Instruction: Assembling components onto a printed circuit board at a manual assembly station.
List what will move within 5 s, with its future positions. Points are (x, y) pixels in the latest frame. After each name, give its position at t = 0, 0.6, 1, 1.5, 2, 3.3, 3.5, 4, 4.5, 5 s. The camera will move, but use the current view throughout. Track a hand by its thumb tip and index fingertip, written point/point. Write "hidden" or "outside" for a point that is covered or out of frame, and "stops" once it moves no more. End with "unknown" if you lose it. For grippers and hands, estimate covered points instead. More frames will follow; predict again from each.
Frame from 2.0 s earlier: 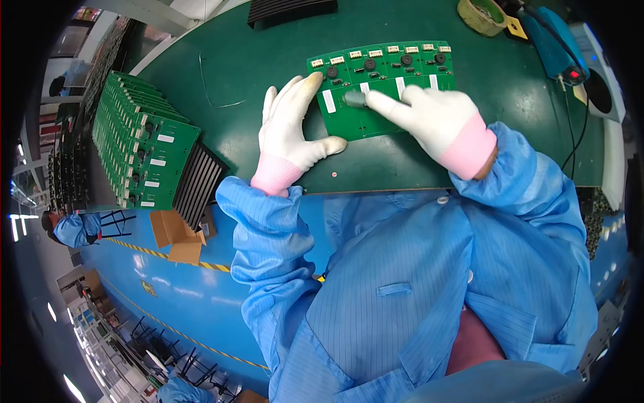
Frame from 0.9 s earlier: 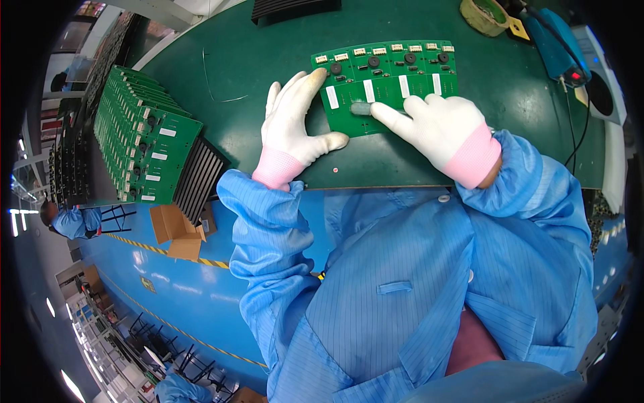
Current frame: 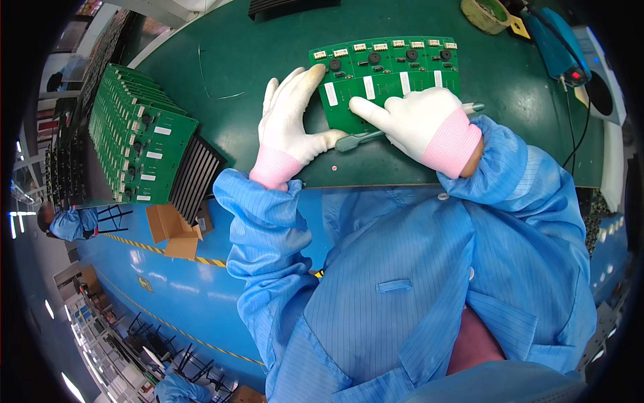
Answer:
green circuit board with buzzers and white labels: hidden hidden (384, 82) (381, 84) (383, 84) (389, 81) (389, 83) (390, 86) (392, 81) (398, 85)
green and white toothbrush: (402, 129) (407, 129) (408, 139) (430, 96) (436, 132) (499, 86) (502, 88) (498, 87) (494, 81) (479, 78)
right hand: (392, 121)/(370, 102) (388, 125)/(372, 103) (395, 135)/(382, 115) (438, 105)/(434, 88) (445, 135)/(431, 116) (478, 101)/(452, 75) (480, 107)/(453, 77) (477, 107)/(453, 79) (471, 98)/(453, 72) (467, 96)/(455, 72)

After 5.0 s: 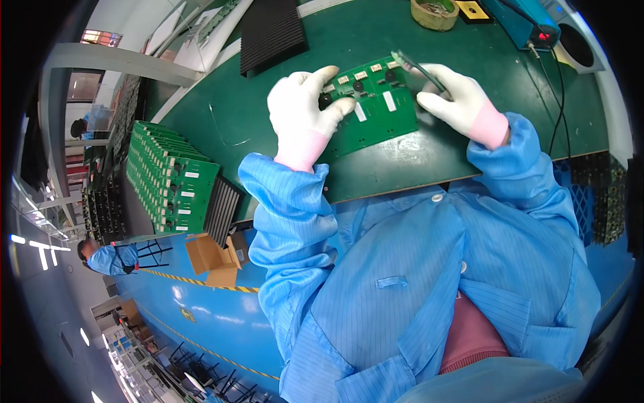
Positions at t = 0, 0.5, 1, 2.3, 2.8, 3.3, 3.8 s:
green circuit board with buzzers and white labels: (364, 109) (364, 107) hidden (195, 189) (199, 192) (185, 204) (185, 204)
green and white toothbrush: (433, 81) (409, 109) (419, 128) (467, 49) (467, 58) (478, 64) (476, 58)
right hand: (426, 101)/(413, 82) (424, 112)/(388, 99) (434, 127)/(398, 116) (472, 51)/(457, 34) (465, 63)/(452, 42) (456, 68)/(449, 46) (456, 83)/(445, 61)

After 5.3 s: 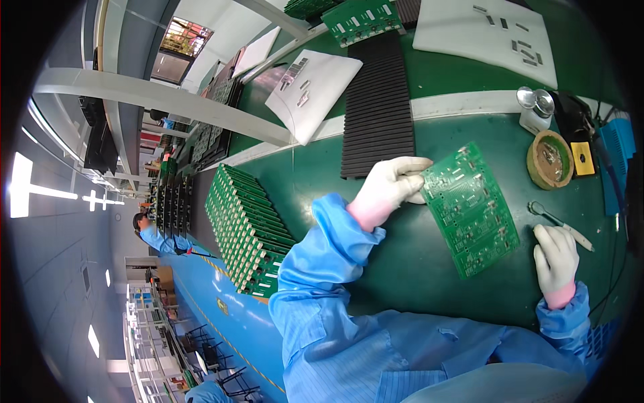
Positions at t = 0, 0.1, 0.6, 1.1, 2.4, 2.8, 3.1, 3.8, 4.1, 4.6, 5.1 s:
white foam sheet carrying display modules: (313, 93) (313, 93) (313, 93) (313, 93) (313, 93) (313, 93) (319, 90) (369, 95) (362, 100) (362, 88) (380, 86)
left hand: (424, 182)/(428, 169) (431, 183)/(432, 171) (321, 92)/(298, 89) (314, 84)/(305, 89) (369, 67)/(370, 77) (316, 86)/(315, 85) (320, 113)/(309, 101) (334, 90)/(329, 87) (309, 104)/(302, 105) (303, 96)/(301, 95) (271, 117)/(274, 111)
right hand: (539, 251)/(539, 229) (540, 252)/(538, 229) (544, 250)/(541, 231) (553, 249)/(550, 234) (556, 246)/(552, 230) (561, 242)/(557, 226) (559, 240)/(555, 223) (558, 241)/(555, 224) (549, 216)/(546, 175) (396, 84)/(406, 90) (412, 82)/(423, 88)

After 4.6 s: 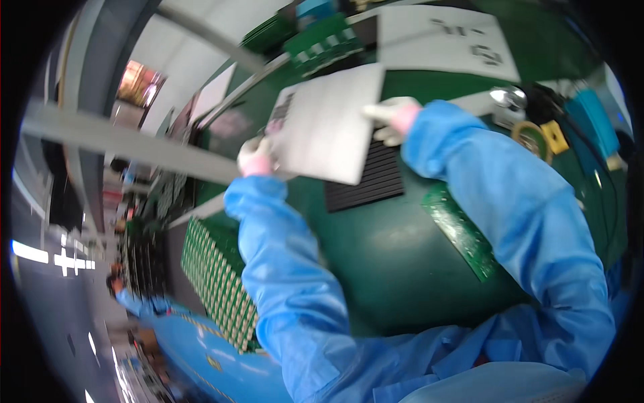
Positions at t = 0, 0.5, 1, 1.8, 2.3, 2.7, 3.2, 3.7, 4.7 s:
green circuit board with display footprints: (461, 232) (461, 232) (461, 232) (461, 232) (461, 232) (461, 232) (461, 232) (461, 232) (472, 210)
white foam sheet carrying display modules: (324, 123) (348, 117) (401, 94) hidden hidden hidden hidden hidden hidden
small seven-segment display module: hidden hidden (253, 173) (338, 176) (435, 215) (492, 262) (492, 217) (495, 236) (509, 178)
small seven-segment display module: hidden hidden (265, 214) (337, 232) (414, 282) (450, 316) (416, 260) (411, 248) hidden
left hand: (266, 140)/(262, 139) (236, 167)/(237, 160) (248, 179)/(256, 176) (335, 179)/(337, 171) (436, 236)/(420, 215) (482, 284)/(476, 265) (415, 220)/(409, 214) (385, 202)/(419, 192) (429, 203)/(432, 190)
right hand: (363, 111)/(370, 116) (376, 107)/(387, 111) (449, 89)/(432, 60) unknown

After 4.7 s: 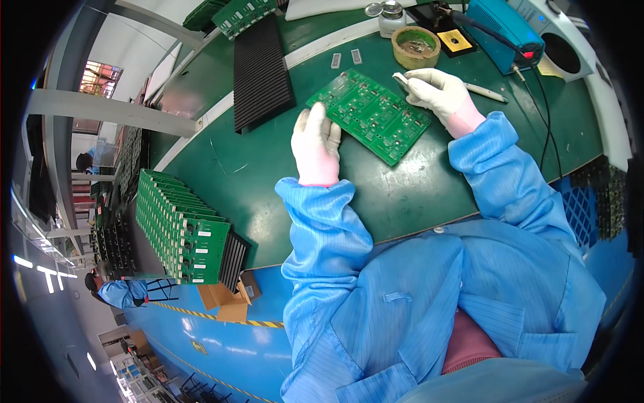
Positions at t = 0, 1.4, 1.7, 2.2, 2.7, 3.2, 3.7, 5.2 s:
green circuit board with display footprints: (369, 116) (352, 120) (338, 102) (386, 179) (385, 171) (387, 175) (384, 164) (360, 156)
small seven-segment display module: (401, 82) (398, 63) (401, 54) (372, 135) (367, 107) (367, 110) (359, 107) (330, 109)
left hand: (314, 108)/(323, 101) (307, 139)/(310, 117) (298, 139)/(297, 118) (362, 169)/(367, 149) (360, 152)/(375, 137) (360, 150)/(376, 139) (354, 151)/(367, 136) (332, 148)/(343, 136)
right hand: (410, 86)/(404, 78) (400, 79)/(394, 67) (409, 66)/(400, 55) (390, 134)/(378, 126) (386, 111)/(376, 101) (383, 115)/(375, 108) (393, 85)/(381, 77) (435, 127)/(435, 117)

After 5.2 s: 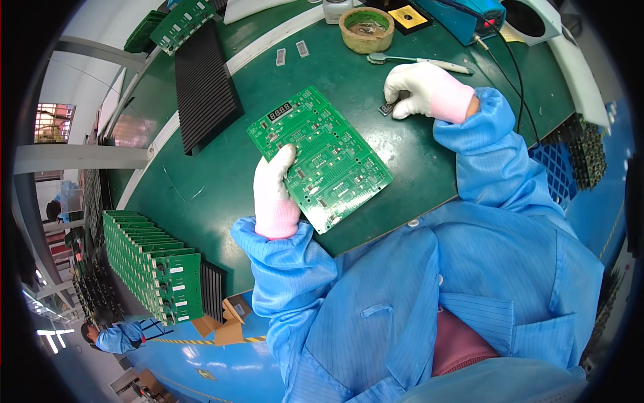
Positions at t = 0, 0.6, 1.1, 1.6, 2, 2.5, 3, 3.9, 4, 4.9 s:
green circuit board with display footprints: (321, 157) (334, 165) (340, 166) (341, 165) (341, 165) (342, 166) (317, 148) (315, 140) stops
small seven-segment display module: (280, 111) (295, 112) (301, 115) (303, 115) (303, 115) (303, 116) (288, 106) (302, 121) stops
small seven-segment display module: (388, 107) (310, 128) (311, 136) (313, 136) (311, 136) (312, 137) (313, 139) (325, 150) stops
left hand: (289, 154)/(299, 138) (290, 147)/(310, 133) (288, 144)/(311, 133) (289, 145)/(312, 134) (292, 147)/(314, 135) (291, 145)/(313, 135) (304, 147)/(309, 134) (324, 165)/(315, 149) stops
right hand: (398, 111)/(396, 100) (331, 126)/(317, 119) (331, 131)/(319, 125) (332, 131)/(319, 125) (329, 131)/(319, 126) (330, 134)/(320, 130) (330, 135)/(320, 130) (350, 148)/(341, 143) (350, 148)/(341, 143) (348, 146)/(333, 142)

